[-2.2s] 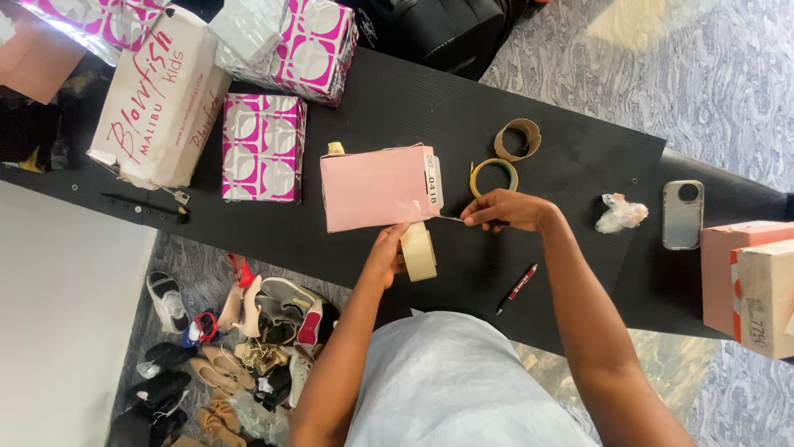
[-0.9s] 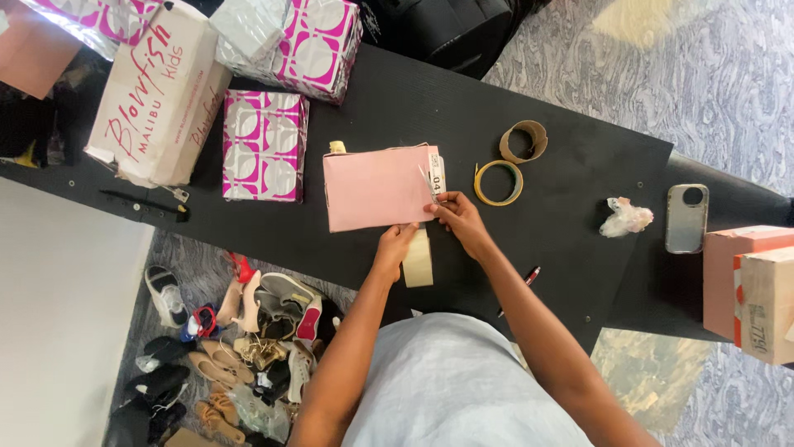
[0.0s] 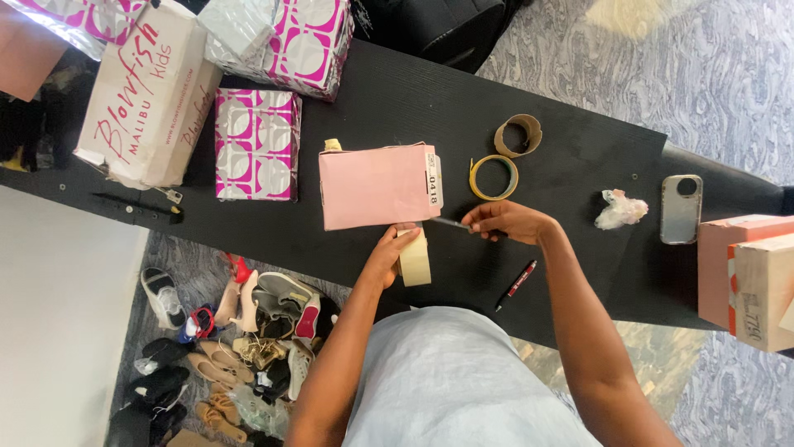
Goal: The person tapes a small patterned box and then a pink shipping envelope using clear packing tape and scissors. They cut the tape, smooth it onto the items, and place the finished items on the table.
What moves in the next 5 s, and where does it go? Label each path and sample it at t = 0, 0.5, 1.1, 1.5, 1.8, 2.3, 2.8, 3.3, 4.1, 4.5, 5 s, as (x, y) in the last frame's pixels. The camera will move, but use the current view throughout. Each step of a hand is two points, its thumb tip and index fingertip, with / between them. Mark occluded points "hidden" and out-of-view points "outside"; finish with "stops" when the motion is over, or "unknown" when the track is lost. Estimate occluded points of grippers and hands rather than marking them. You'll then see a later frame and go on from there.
roll of clear packing tape: (414, 257) (413, 258) (413, 258) (413, 256) (413, 256) (410, 259) (408, 262) (402, 266) (400, 269) stops
black-handled scissors: (464, 226) (459, 214) (444, 212) (440, 210) (454, 208) (448, 222) (433, 228) (431, 236) (428, 238) stops
left hand: (417, 229)/(414, 226) (415, 230)/(412, 228) (415, 228)/(401, 228) (407, 229)/(406, 231) (406, 231)/(406, 228) (406, 232)/(409, 229) (403, 230)/(408, 233) (401, 234)/(406, 237) (403, 237)/(405, 243) stops
right hand: (470, 226)/(463, 225) (463, 221)/(456, 210) (448, 216)/(445, 209) (446, 216)/(447, 213) (463, 214)/(451, 213) (457, 228)/(449, 222) (438, 223)/(429, 235) (433, 233)/(427, 239) (427, 235)/(426, 237) stops

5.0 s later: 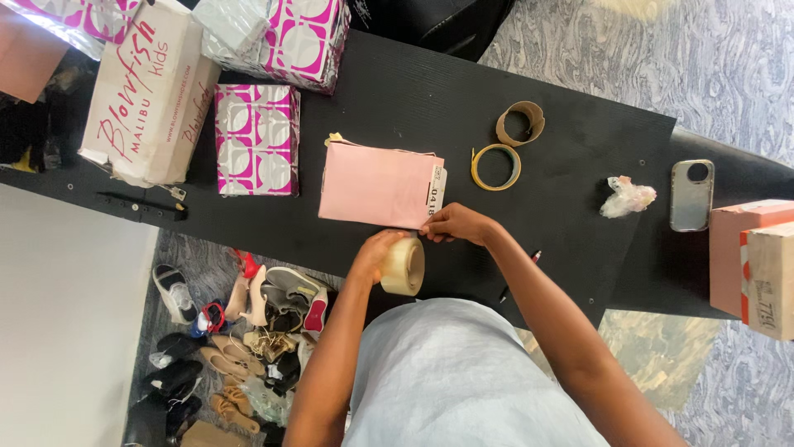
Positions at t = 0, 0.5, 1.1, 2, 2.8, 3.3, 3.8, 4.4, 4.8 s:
flat pink cardboard mailer box: (381, 185) (381, 185) (380, 184) (358, 187) (355, 168) (361, 165) (364, 164) (355, 161) (332, 161)
roll of clear packing tape: (402, 266) (366, 265) (376, 230) (327, 203) (326, 202) (331, 222) (329, 226) (304, 219) (281, 216)
black-handled scissors: (424, 232) (448, 220) (415, 193) (487, 219) stops
left hand: (401, 234)/(409, 237) (368, 232)/(376, 235) (356, 202)/(370, 201) (313, 171)/(324, 170) (305, 170)/(318, 169) (328, 188)/(340, 192) (329, 193)/(341, 197) (300, 186)/(310, 189) (284, 184)/(296, 189)
right hand: (425, 228)/(423, 232) (438, 206)/(433, 219) (416, 194)/(409, 199) (410, 186)/(435, 160) (425, 165)/(436, 158) (433, 189)/(437, 169) (416, 186)/(414, 151) (350, 177)/(357, 154) (334, 175)/(338, 163)

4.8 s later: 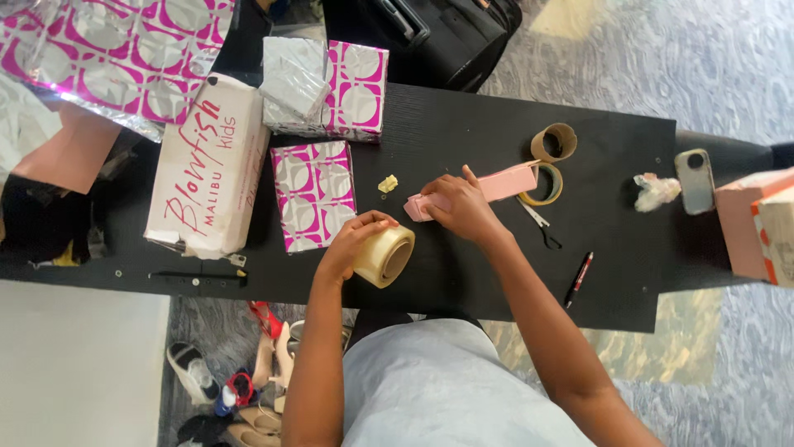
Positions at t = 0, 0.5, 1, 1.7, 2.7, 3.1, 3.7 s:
flat pink cardboard mailer box: (473, 191) (474, 194) (470, 191) (442, 172) stops
roll of clear packing tape: (385, 255) (389, 251) (376, 243) (372, 241) (364, 257) (366, 251) (377, 251)
left hand: (385, 223)/(394, 226) (390, 218)/(399, 221) (371, 208)/(381, 209) (365, 209)/(375, 210) (360, 224)/(367, 226) (362, 218)/(370, 220) (375, 219)/(382, 221)
right hand: (426, 207)/(425, 195) (430, 214)/(436, 198) (405, 220)/(418, 186) (450, 228)/(453, 225) (419, 236)/(413, 223) (430, 229)/(431, 221) (463, 203)/(497, 203)

